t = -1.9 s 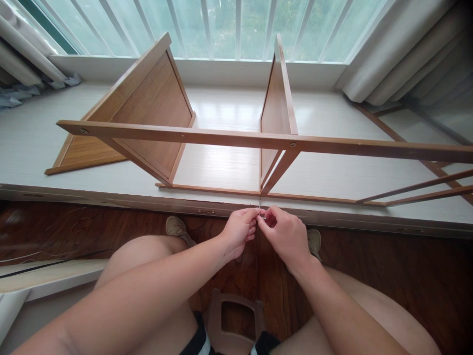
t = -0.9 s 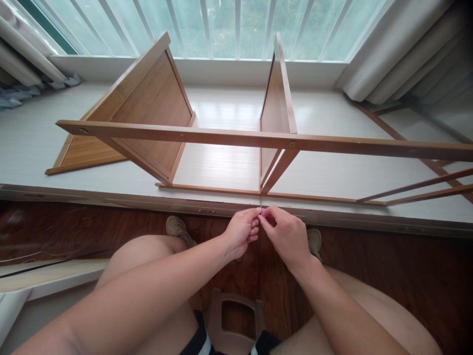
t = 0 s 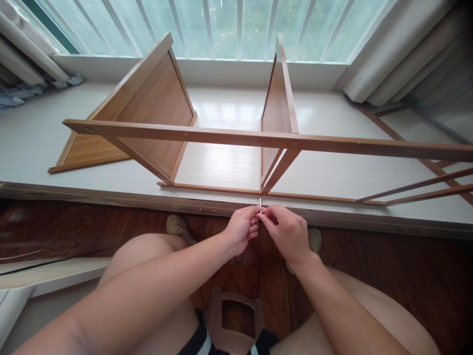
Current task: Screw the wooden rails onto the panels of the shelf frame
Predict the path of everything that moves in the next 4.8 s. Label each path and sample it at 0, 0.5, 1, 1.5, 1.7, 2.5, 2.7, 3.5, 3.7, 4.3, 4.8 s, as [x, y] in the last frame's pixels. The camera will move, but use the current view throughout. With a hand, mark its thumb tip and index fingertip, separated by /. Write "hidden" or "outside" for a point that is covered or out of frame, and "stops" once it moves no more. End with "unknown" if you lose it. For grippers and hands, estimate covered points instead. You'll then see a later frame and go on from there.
right hand: [262, 215]/[267, 220] [261, 215]/[259, 224] [260, 216]/[265, 222] [263, 216]/[268, 218] [264, 218]/[268, 217] [260, 215]/[260, 224] [259, 214]/[259, 225] [264, 216]/[268, 217] [264, 215]/[267, 217] [263, 214]/[270, 217] [262, 214]/[270, 219]

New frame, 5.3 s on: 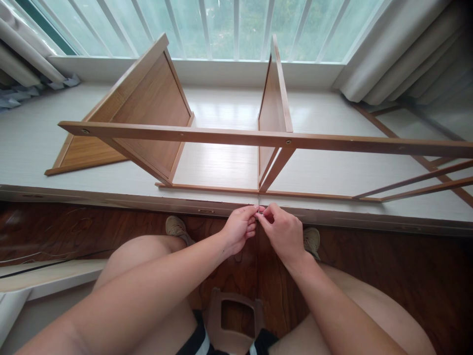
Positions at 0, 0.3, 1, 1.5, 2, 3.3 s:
small metal hex key: [259, 207] [259, 207] [259, 207] [259, 207] [259, 205] [253, 180]
left hand: [261, 206]/[264, 213] [260, 206]/[264, 213] [260, 206]/[263, 213] [260, 206]/[264, 212] [262, 206]/[263, 213] [255, 184]/[253, 191]
right hand: [259, 214]/[268, 219] [259, 214]/[267, 218] [258, 214]/[267, 218] [259, 214]/[267, 218] [258, 212]/[256, 222] [266, 194]/[265, 191]

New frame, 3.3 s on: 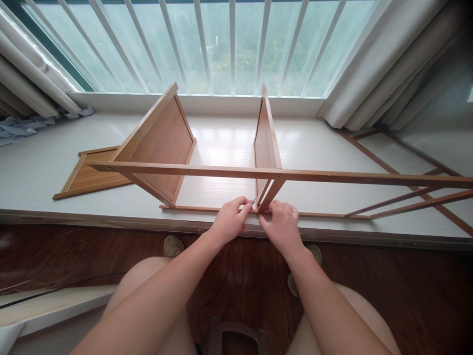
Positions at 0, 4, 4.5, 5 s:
wooden shelf frame with panels and rails: [279, 175] [282, 188] [286, 179] [286, 179]
right hand: [264, 215]/[263, 212] [217, 244]/[217, 221] [218, 255]/[207, 240] [260, 264]/[254, 265]

